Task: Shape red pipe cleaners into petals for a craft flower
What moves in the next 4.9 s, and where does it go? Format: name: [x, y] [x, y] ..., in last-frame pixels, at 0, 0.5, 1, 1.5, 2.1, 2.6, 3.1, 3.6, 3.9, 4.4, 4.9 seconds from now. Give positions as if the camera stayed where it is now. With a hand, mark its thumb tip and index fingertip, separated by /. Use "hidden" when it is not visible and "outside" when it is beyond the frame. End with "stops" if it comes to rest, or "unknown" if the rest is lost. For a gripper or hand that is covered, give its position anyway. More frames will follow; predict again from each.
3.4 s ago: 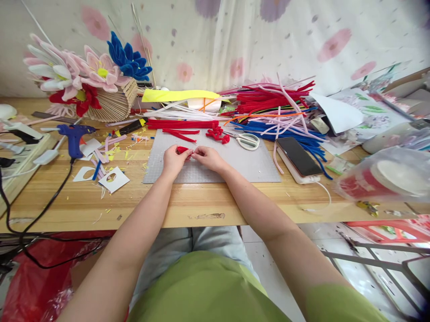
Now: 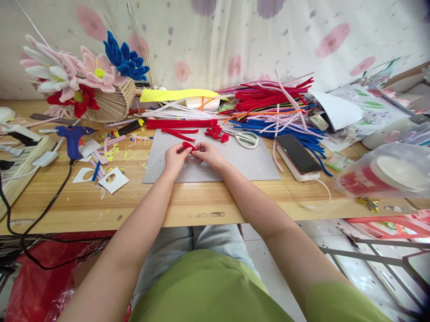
left hand: [192, 147]/[191, 147] [195, 148]/[192, 147] [192, 149]/[192, 149] [192, 147]/[191, 146] [191, 151]/[193, 150] [191, 147]/[192, 147] [189, 143]/[187, 145] [195, 147]/[191, 152] [195, 145]/[192, 151] [187, 147]/[185, 154] [195, 144]/[193, 154]
right hand: [190, 152]/[194, 150] [193, 147]/[200, 143] [192, 150]/[193, 150] [191, 150]/[192, 151] [192, 153]/[194, 152] [192, 152]/[194, 152] [188, 154]/[190, 157] [185, 157]/[189, 160] [186, 155]/[189, 158] [196, 146]/[200, 150] [191, 146]/[199, 141]

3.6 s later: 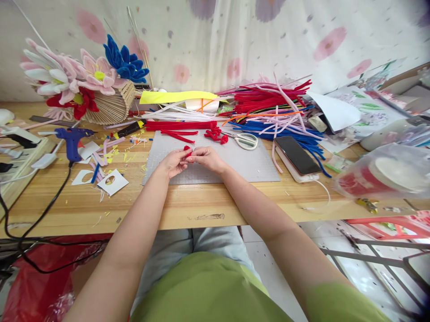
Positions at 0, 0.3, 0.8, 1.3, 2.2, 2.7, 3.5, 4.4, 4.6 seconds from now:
red pipe cleaner petal: [187, 151] [187, 154] [191, 151] [191, 153] [199, 145] [194, 157] [188, 160] [197, 165] [197, 168]
left hand: [194, 149]/[191, 154] [195, 147]/[192, 153] [187, 149]/[184, 155] [195, 146]/[193, 155] [198, 147]/[196, 155] [196, 148]/[194, 155] [183, 142]/[181, 155] [197, 153]/[192, 159] [198, 154]/[191, 161]
right hand: [185, 159]/[189, 162] [186, 156]/[189, 160] [195, 148]/[200, 152] [191, 148]/[199, 142] [189, 146]/[200, 143] [188, 148]/[194, 153] [187, 156]/[190, 160] [188, 163]/[192, 164] [188, 165]/[193, 166]

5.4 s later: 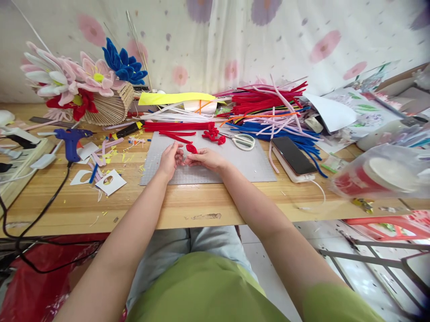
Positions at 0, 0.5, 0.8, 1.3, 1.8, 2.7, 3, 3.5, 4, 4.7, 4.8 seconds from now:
red pipe cleaner petal: [191, 149] [183, 150] [182, 152] [183, 152] [184, 152] [189, 148] [185, 150] [191, 153] stops
left hand: [180, 139]/[183, 146] [186, 148]/[184, 141] [187, 147]/[183, 144] [186, 145]/[187, 141] [188, 151]/[191, 148] [186, 145]/[195, 147] [180, 140]/[185, 140] [193, 149]/[191, 157] [191, 151]/[191, 152] [183, 153]/[185, 144] [187, 152]/[187, 147]
right hand: [187, 156]/[185, 162] [184, 161]/[185, 160] [183, 163]/[183, 161] [182, 158]/[181, 159] [183, 159]/[184, 160] [184, 153]/[185, 156] [189, 157]/[188, 159] [196, 152]/[199, 155] [190, 157]/[190, 147] [193, 151]/[192, 151] [193, 153]/[192, 153]

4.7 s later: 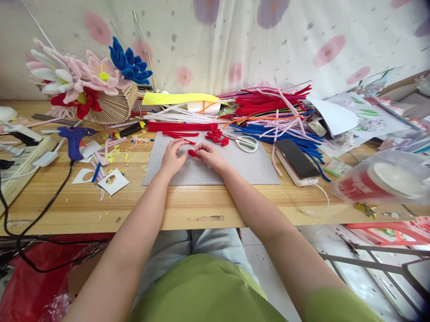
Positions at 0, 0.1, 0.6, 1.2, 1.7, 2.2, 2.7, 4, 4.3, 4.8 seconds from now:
left hand: [186, 154]/[189, 144] [190, 153]/[191, 148] [190, 146]/[186, 149] [196, 153]/[191, 151] [194, 149]/[190, 151] [193, 147]/[188, 149] [196, 153]/[192, 151] [195, 154]/[192, 153] stops
right hand: [197, 152]/[196, 152] [197, 154]/[196, 154] [189, 164]/[190, 162] [189, 165]/[189, 165] [188, 159]/[188, 161] [189, 162]/[188, 162] [192, 155]/[194, 159] [193, 157]/[195, 159] stops

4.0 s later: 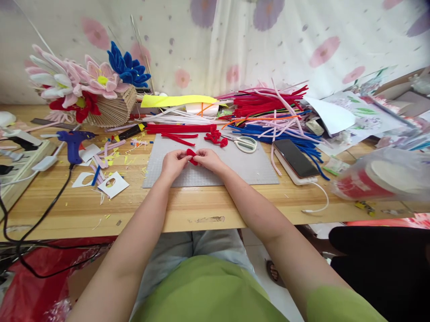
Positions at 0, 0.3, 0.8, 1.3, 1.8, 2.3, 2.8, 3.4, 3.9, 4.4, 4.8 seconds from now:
red pipe cleaner petal: [191, 156] [193, 155] [192, 155] [191, 156] [191, 156] [190, 156] [186, 160] [192, 152] [224, 141] hidden hidden
left hand: [194, 156]/[192, 155] [195, 157]/[193, 155] [194, 157]/[194, 155] [193, 157]/[193, 153] [193, 156]/[193, 153] [192, 153]/[190, 152] [193, 154]/[192, 154] [186, 142]/[186, 147] [212, 143]/[214, 141] [203, 150]/[209, 147] [200, 148]/[211, 134]
right hand: [193, 158]/[194, 160] [193, 156]/[196, 159] [194, 157]/[197, 159] [191, 157]/[195, 161] [192, 158]/[194, 162] [191, 156]/[193, 162] [187, 164]/[188, 165] [199, 159]/[198, 158] [233, 134]/[233, 134] [218, 142]/[215, 141] [222, 144]/[215, 142]

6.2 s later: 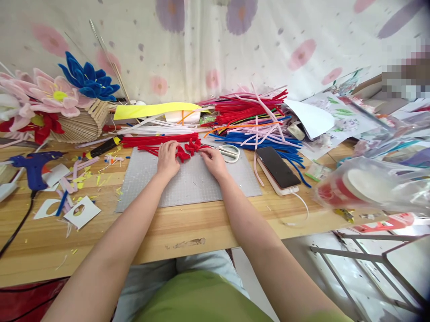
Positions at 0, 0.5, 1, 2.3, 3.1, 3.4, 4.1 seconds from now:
long red pipe cleaner: hidden [162, 138] [164, 126] [170, 173] [169, 170] [171, 170] [166, 173]
left hand: [174, 159]/[181, 146] [154, 145]/[155, 143] [138, 135]/[143, 131] [173, 175]/[177, 178] [177, 184]/[176, 186] [178, 186]/[177, 188] [158, 193]/[163, 190]
right hand: [202, 154]/[198, 152] [203, 147]/[199, 160] [201, 149]/[199, 158] [170, 146]/[163, 143] [165, 153]/[165, 142] [172, 148]/[164, 144] [182, 154]/[177, 151]

